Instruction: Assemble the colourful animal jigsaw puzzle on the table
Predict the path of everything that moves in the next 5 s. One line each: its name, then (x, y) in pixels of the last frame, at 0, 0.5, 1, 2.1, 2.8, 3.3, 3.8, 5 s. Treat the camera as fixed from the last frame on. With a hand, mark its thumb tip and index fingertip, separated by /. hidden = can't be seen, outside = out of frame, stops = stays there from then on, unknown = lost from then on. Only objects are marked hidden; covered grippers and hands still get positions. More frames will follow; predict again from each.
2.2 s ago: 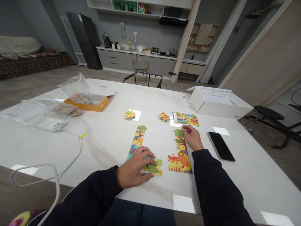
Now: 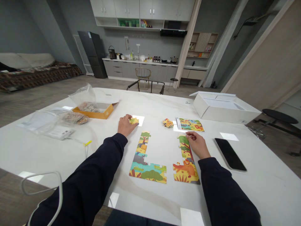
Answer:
yellow jigsaw piece: (134, 121) (134, 121) (134, 120) (168, 174) (172, 174) stops
joined puzzle section with lion and tree: (187, 161) (187, 161) (187, 161) (187, 161) (188, 162) (190, 162) (190, 163) (192, 165)
left hand: (136, 123)/(132, 119) (136, 123)/(132, 119) (136, 124)/(131, 119) (166, 183)/(171, 169) (173, 184)/(172, 171) (175, 188)/(173, 173) (173, 185)/(172, 176) (173, 187)/(173, 178)
right hand: (187, 135)/(186, 135) (187, 135)/(186, 134) (187, 135)/(186, 134) (187, 135)/(186, 134) (179, 165)/(178, 142) (182, 167)/(182, 141) (183, 168)/(183, 142) (185, 169)/(185, 143)

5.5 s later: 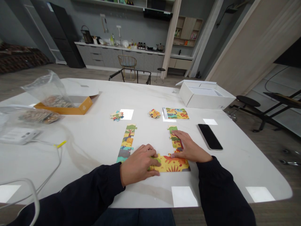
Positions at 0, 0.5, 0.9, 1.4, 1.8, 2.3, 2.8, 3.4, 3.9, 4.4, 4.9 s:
jigsaw piece with treetop and pale sky: (117, 116) (117, 116) (117, 116) (117, 116) (117, 116) (116, 115) (118, 114) (137, 129) stops
left hand: (160, 177)/(160, 167) (159, 175)/(161, 168) (157, 177)/(160, 168) (157, 177)/(158, 164) (156, 177)/(156, 166) (119, 116)/(115, 112) (121, 116)/(115, 114) (134, 132)/(136, 123) (135, 133)/(139, 126) stops
right hand: (171, 156)/(171, 132) (171, 157)/(171, 132) (171, 157)/(171, 132) (171, 153)/(171, 131) (174, 128)/(174, 123) (177, 126)/(176, 123) stops

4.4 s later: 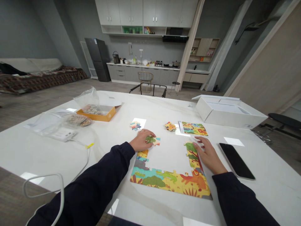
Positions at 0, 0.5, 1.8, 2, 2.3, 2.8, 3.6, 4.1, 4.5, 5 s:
pale jigsaw piece with red bird: (135, 126) (135, 126) (136, 125) (136, 125) (157, 139) (163, 143) stops
left hand: (152, 144)/(155, 138) (152, 143)/(155, 136) (138, 127)/(133, 123) (137, 127)/(133, 122) (157, 142)/(155, 135) (166, 148)/(165, 141) (164, 147)/(164, 141) (160, 142)/(160, 138) (136, 128)/(132, 122) (137, 129)/(135, 123)

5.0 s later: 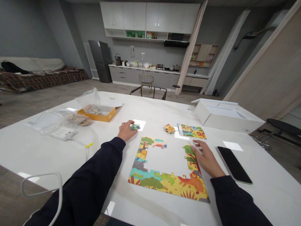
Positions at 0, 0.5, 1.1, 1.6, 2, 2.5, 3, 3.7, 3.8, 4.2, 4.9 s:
green and light blue jigsaw piece: (135, 127) (135, 127) (167, 148) (169, 146) (170, 146) (170, 146) (173, 154) (173, 154) (173, 154) (177, 154) (176, 155)
left hand: (136, 130)/(135, 124) (137, 130)/(135, 123) (171, 154)/(169, 145) (165, 149)/(169, 143) (165, 148)/(170, 144) (165, 148)/(169, 143) (165, 154)/(175, 147) (164, 157)/(177, 150) (165, 157)/(177, 151) (170, 159)/(175, 150) (174, 163)/(176, 149)

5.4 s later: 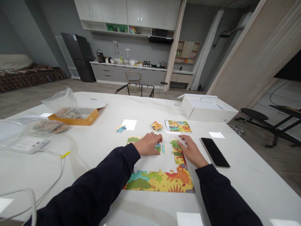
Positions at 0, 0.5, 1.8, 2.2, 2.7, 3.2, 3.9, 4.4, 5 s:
green and light blue jigsaw piece: (160, 148) (161, 146) (158, 142) (158, 142) (166, 149) (163, 152) (160, 150) (159, 150) (165, 144)
left hand: (159, 154)/(161, 144) (156, 149)/(162, 139) (156, 146)/(157, 139) (156, 148)/(157, 138) (160, 151)/(165, 143) (157, 154)/(165, 146) (159, 156)/(164, 145) (158, 159)/(165, 144) (164, 149)/(167, 141)

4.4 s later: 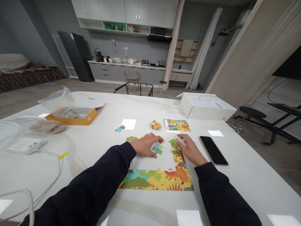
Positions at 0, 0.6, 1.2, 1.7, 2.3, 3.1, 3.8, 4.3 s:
green and light blue jigsaw piece: (158, 149) (164, 143) (170, 142) (167, 142) stops
blue and cream jigsaw piece: (120, 128) (120, 128) (120, 128) (120, 128) (118, 128) (159, 141) (156, 142) (156, 142)
left hand: (156, 158)/(164, 143) (163, 148)/(166, 140) (168, 148)/(169, 144) (108, 129)/(109, 129) (120, 132)/(117, 127) (157, 145)/(159, 142) (137, 137)/(139, 133) (132, 143)/(133, 138)
right hand: (177, 140)/(177, 136) (176, 142)/(175, 138) (174, 144)/(174, 140) (180, 139)/(178, 137) (179, 141)/(178, 138) (176, 141)/(175, 138) (175, 141)/(174, 136) (167, 147)/(162, 139)

